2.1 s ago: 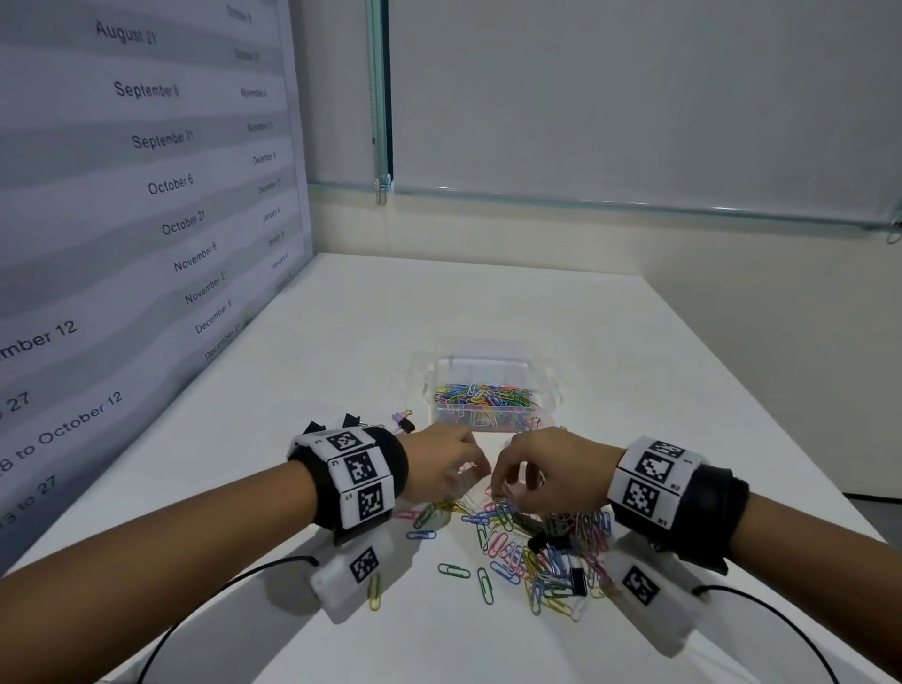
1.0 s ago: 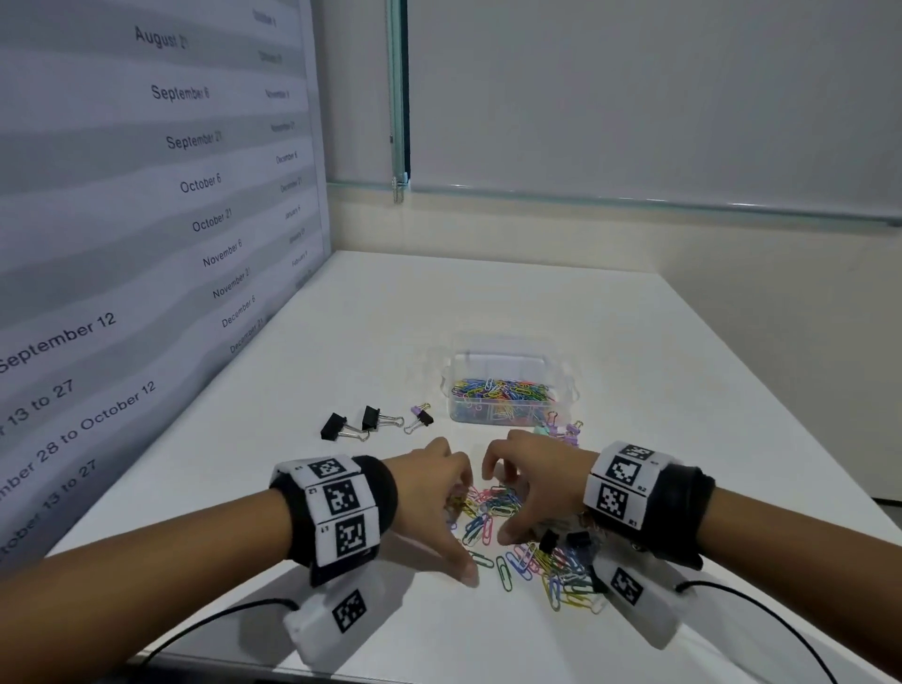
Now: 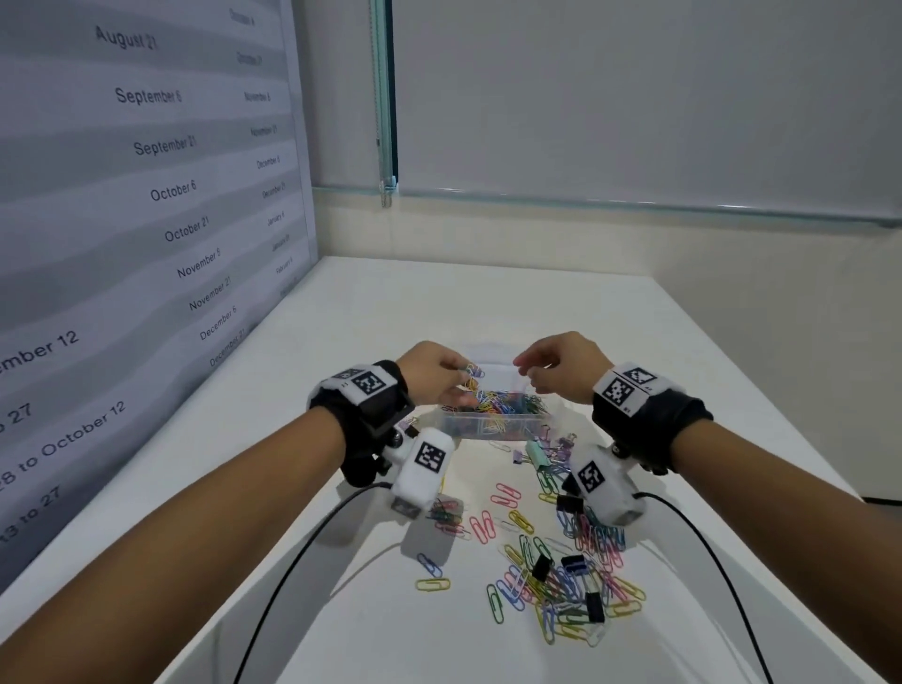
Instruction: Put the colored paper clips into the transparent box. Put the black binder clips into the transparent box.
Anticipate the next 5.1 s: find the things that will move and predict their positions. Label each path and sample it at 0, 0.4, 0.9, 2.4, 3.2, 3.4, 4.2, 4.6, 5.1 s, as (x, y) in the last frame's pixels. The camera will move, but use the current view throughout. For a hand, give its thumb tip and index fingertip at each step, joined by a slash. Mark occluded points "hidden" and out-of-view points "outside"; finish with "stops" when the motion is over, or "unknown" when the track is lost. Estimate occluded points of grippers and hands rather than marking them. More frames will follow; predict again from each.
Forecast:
small black binder clip: hidden hidden hidden (473, 394) (385, 482) (388, 481) (388, 481) hidden hidden
bunch of colored paper clips: (471, 381) (473, 411) hidden hidden hidden hidden hidden hidden hidden
bunch of colored paper clips: hidden hidden hidden hidden (455, 525) (455, 525) (480, 531) (475, 476) (478, 397)
left hand: (463, 378)/(476, 379) (471, 384)/(483, 374) (517, 534)/(540, 527) (477, 406)/(473, 406) (389, 480)/(392, 467) (416, 523)/(436, 456) (487, 540)/(498, 520) (473, 473)/(490, 474) (466, 388)/(482, 381)
right hand: (533, 369)/(517, 366) (522, 421)/(506, 426) (601, 507)/(571, 507) (544, 385)/(523, 381) (613, 488)/(600, 480) (595, 484)/(584, 476) (569, 595)/(542, 542) (581, 566)/(561, 547) (563, 467)/(559, 472)

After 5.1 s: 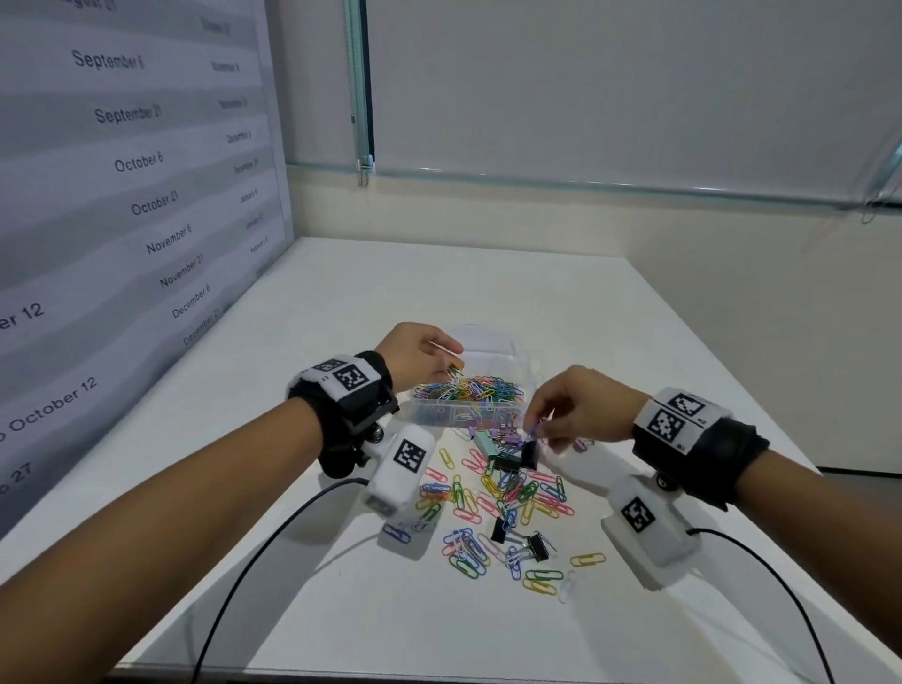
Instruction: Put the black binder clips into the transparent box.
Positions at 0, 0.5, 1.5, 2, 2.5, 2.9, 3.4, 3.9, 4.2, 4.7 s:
large black binder clip: (530, 454) (530, 454) (567, 449) hidden hidden hidden hidden (571, 449) stops
mint green binder clip: (486, 443) (486, 443) (441, 418) (399, 438) (397, 447) (396, 454) (394, 463) hidden hidden hidden
left hand: (442, 360)/(458, 354) (459, 409)/(476, 405) (459, 434)/(465, 406) (402, 465)/(411, 430) (449, 525)/(458, 464) (437, 465)/(441, 466) (444, 401)/(452, 403) (443, 366)/(463, 361) (454, 408)/(474, 405) (481, 475)/(473, 461)
right hand: (534, 433)/(530, 437) (504, 383)/(484, 386) (562, 460)/(548, 441) (530, 529)/(518, 459) (528, 505)/(523, 502) (547, 530)/(521, 481) (539, 463)/(529, 469) (507, 366)/(500, 364) (514, 448)/(504, 440) (531, 458)/(532, 456)

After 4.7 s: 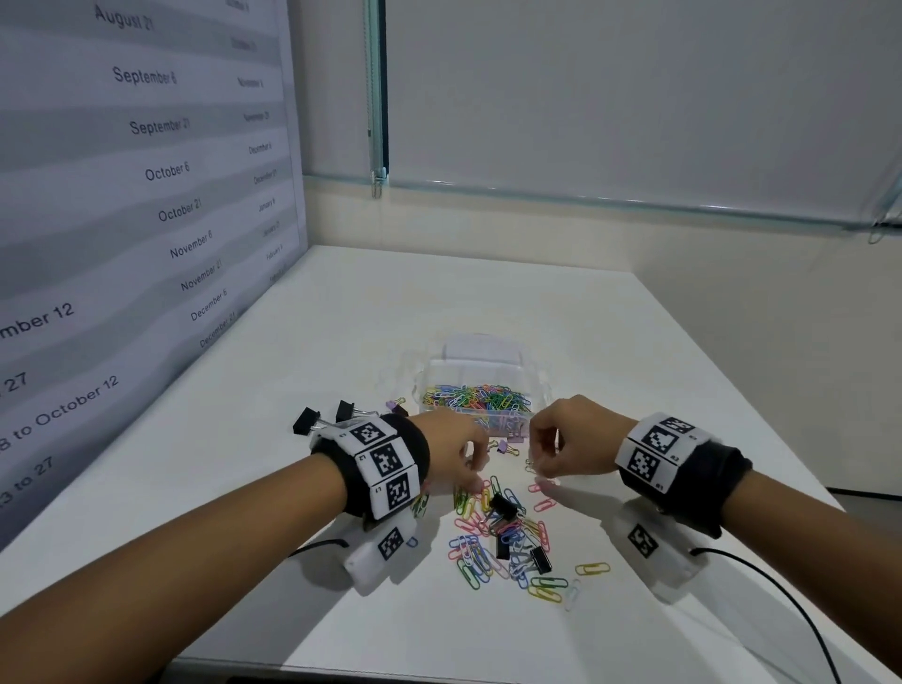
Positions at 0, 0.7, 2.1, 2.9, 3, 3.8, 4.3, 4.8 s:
black binder clip: (503, 506) (503, 506) (421, 468) hidden hidden hidden (420, 470) (419, 471)
left hand: (488, 482)/(480, 468) (443, 443)/(440, 436) (425, 471)/(427, 451) (484, 506)/(493, 487) (478, 493)/(487, 485) (462, 380)/(473, 382) (439, 382)/(458, 394) (414, 487)/(434, 466)
right hand: (537, 466)/(538, 464) (535, 470)/(515, 454) (514, 537)/(511, 529) (517, 378)/(506, 377) (514, 393)/(503, 391) (501, 514)/(501, 505) (510, 456)/(504, 454) (518, 415)/(504, 408)

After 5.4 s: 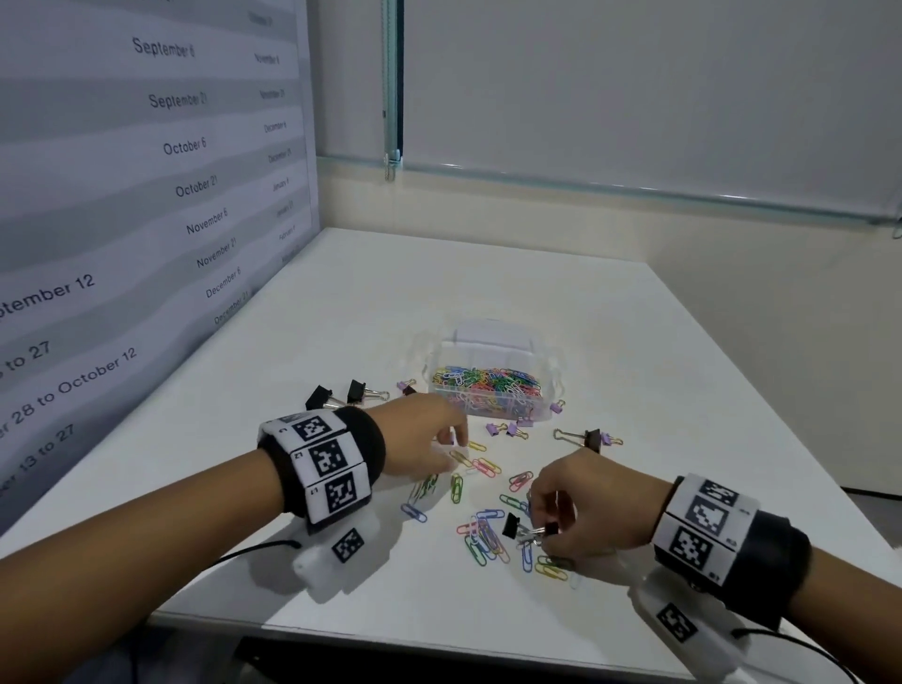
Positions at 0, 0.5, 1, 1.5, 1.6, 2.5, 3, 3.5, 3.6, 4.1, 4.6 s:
small black binder clip: (512, 526) (513, 518) (480, 481) (363, 474) (360, 473) hidden hidden hidden hidden (395, 481) (392, 478)
small black binder clip: (550, 530) (588, 499) hidden hidden hidden hidden (558, 469) stops
left hand: (459, 459)/(466, 444) (518, 531)/(523, 496) (490, 489)/(487, 469) (361, 477)/(369, 463) (367, 488)/(371, 458) (455, 461)/(468, 466) (453, 453)/(463, 463) (475, 366)/(484, 371) (473, 365)/(483, 369) (428, 447)/(440, 432) (380, 468)/(402, 463)
right hand: (544, 542)/(538, 529) (590, 492)/(592, 490) (587, 580)/(562, 518) (525, 536)/(501, 458) (509, 518)/(491, 449) (515, 488)/(510, 479) (505, 380)/(502, 374) (489, 483)/(479, 467) (482, 469)/(472, 455) (470, 475)/(459, 464) (431, 508)/(415, 455)

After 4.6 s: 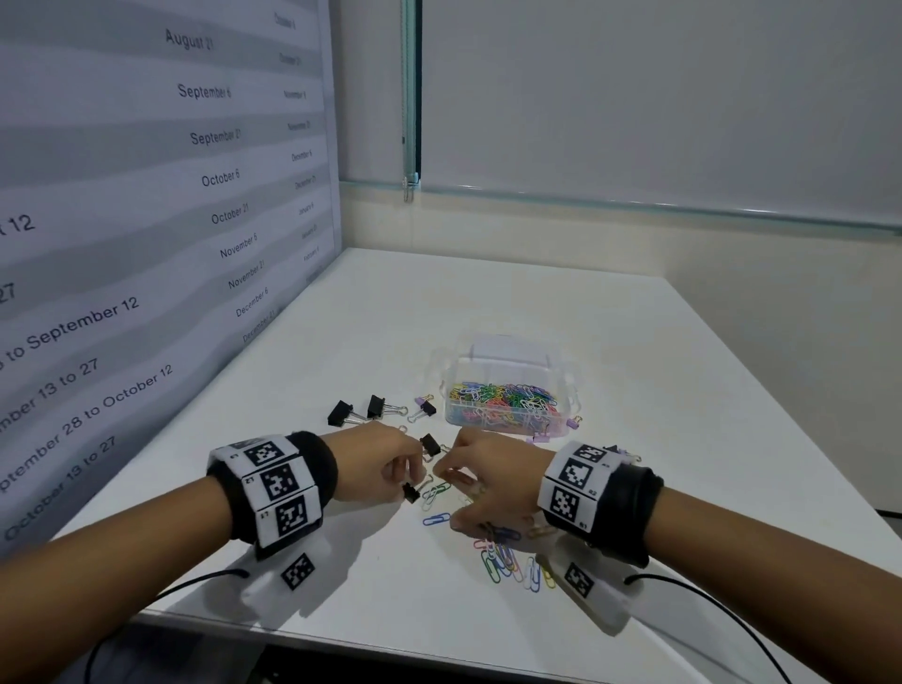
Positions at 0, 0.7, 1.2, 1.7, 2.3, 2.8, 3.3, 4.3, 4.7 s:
small black binder clip: (410, 492) hidden hidden hidden (436, 505) stops
bunch of colored paper clips: (500, 560) (500, 560) (485, 530) (489, 503) (493, 368) hidden hidden hidden hidden
bunch of colored paper clips: hidden (527, 530) (513, 506) (524, 507) (539, 416) hidden hidden hidden hidden
left hand: (398, 482)/(420, 478) (439, 512)/(457, 490) (508, 574)/(493, 520) (489, 503)/(501, 502) (493, 375)/(504, 371) (475, 417)/(491, 424) (479, 502)/(499, 481) (483, 529)/(485, 521) (494, 484)/(490, 482)
right hand: (448, 523)/(433, 470) (532, 568)/(495, 480) (513, 512)/(507, 509) (520, 529)/(516, 510) (537, 412)/(535, 410) (530, 435)/(523, 440) (516, 512)/(501, 490) (524, 521)/(516, 517) (536, 375)/(529, 374)

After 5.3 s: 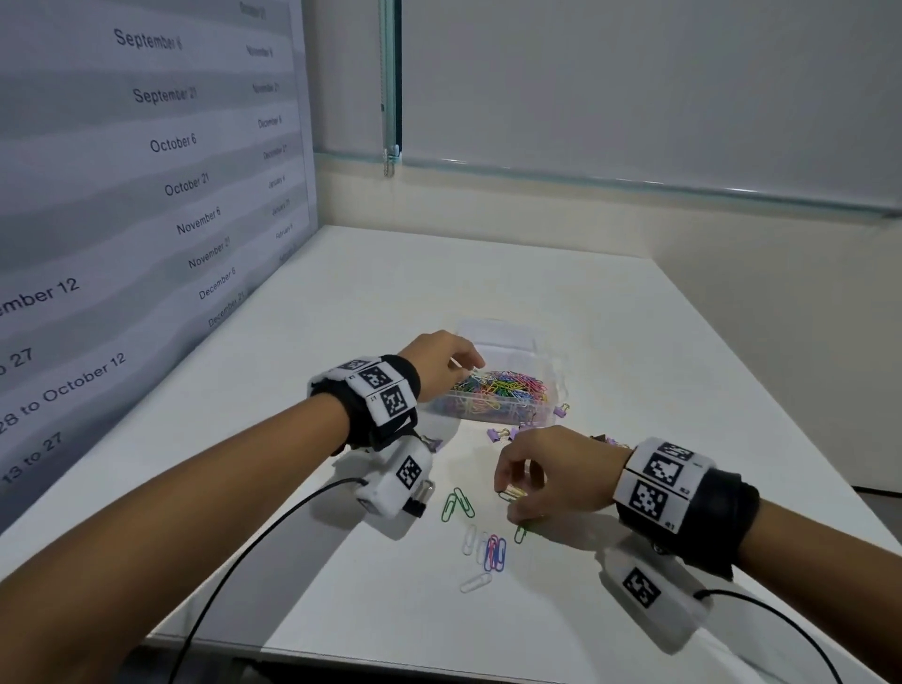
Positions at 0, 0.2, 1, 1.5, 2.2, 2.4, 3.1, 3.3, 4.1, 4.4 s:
yellow paper clip: hidden hidden hidden hidden (537, 489) (537, 489) (515, 495) (522, 503) hidden hidden
left hand: (463, 369)/(479, 367) (478, 396)/(483, 394) (482, 529)/(501, 518) (474, 509)/(487, 502) (466, 367)/(485, 359) (464, 387)/(480, 392) (462, 482)/(461, 485) (482, 487)/(489, 479) (484, 494)/(474, 489) (460, 482)/(457, 488)
right hand: (505, 513)/(496, 489) (520, 533)/(503, 507) (541, 531)/(526, 530) (534, 520)/(528, 514) (514, 372)/(510, 374) (521, 416)/(515, 416) (524, 506)/(498, 485) (530, 515)/(511, 498) (509, 547)/(484, 528) (509, 539)/(499, 540)

